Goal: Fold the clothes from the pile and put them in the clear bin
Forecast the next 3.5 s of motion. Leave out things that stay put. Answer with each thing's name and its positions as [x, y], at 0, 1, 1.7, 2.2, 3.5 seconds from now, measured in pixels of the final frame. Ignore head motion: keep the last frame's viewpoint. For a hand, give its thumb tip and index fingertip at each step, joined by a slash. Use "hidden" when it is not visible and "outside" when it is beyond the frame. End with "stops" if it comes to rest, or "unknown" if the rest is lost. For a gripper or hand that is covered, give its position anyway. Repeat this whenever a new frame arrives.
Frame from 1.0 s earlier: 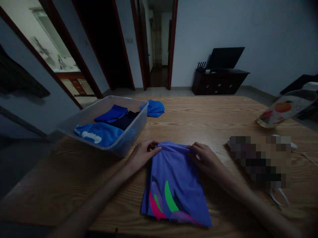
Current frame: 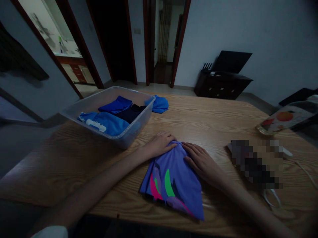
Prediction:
purple shirt with colorful print: [174, 177] [173, 181] [175, 172] [174, 168] [175, 169]
left hand: [177, 145]/[176, 141] [171, 147]/[170, 149] [168, 147]/[170, 142] [169, 151]/[175, 141] [159, 158]/[154, 161]
right hand: [185, 157]/[181, 146] [180, 156]/[184, 157] [187, 150]/[185, 147] [181, 163]/[176, 146] [197, 163]/[201, 169]

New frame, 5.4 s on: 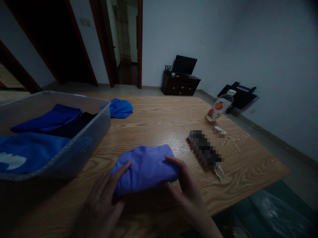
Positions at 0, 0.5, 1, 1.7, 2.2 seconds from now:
purple shirt with colorful print: [145, 169] [138, 191] [143, 191] [144, 192] [142, 195]
right hand: [166, 181]/[167, 160] [169, 203]/[156, 185] [207, 156]/[215, 145] [154, 197]/[157, 169] [153, 203]/[153, 174]

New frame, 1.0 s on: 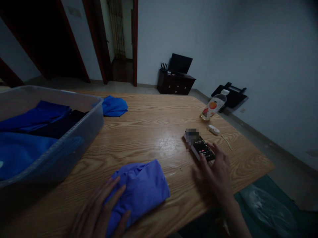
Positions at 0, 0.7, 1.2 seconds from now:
left hand: [123, 207]/[123, 188] [132, 191]/[129, 169] [128, 202]/[130, 188]
right hand: [201, 154]/[209, 143] [149, 197]/[153, 168] [148, 203]/[148, 174]

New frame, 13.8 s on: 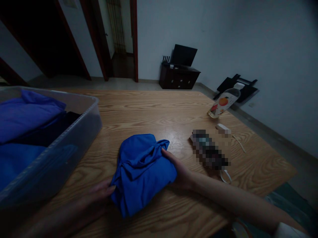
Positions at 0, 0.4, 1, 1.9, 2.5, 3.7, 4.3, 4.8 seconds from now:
plain blue garment: [143, 172] [143, 178] [143, 172] [144, 176] stops
left hand: [118, 183]/[125, 181] [118, 176]/[131, 177] [127, 191]/[135, 179] [122, 171]/[120, 172] [130, 140]/[136, 137] [129, 137]/[136, 134] [131, 138]/[134, 136] [131, 142]/[129, 141]
right hand: [161, 150]/[146, 159] [157, 186]/[148, 183] [157, 155]/[158, 149] [155, 161]/[147, 149] [155, 168]/[151, 166] [155, 138]/[153, 131] [157, 138]/[155, 128] [154, 146]/[149, 139]

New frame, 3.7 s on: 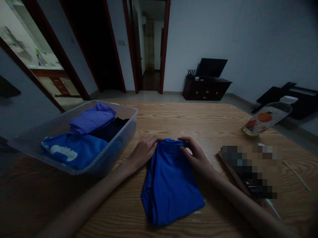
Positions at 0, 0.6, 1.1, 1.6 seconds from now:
left hand: [158, 143]/[163, 141] [159, 143]/[161, 143] [158, 147]/[155, 146] unknown
right hand: [181, 147]/[179, 140] [183, 147]/[180, 138] [179, 154]/[175, 147] [180, 155]/[183, 139]

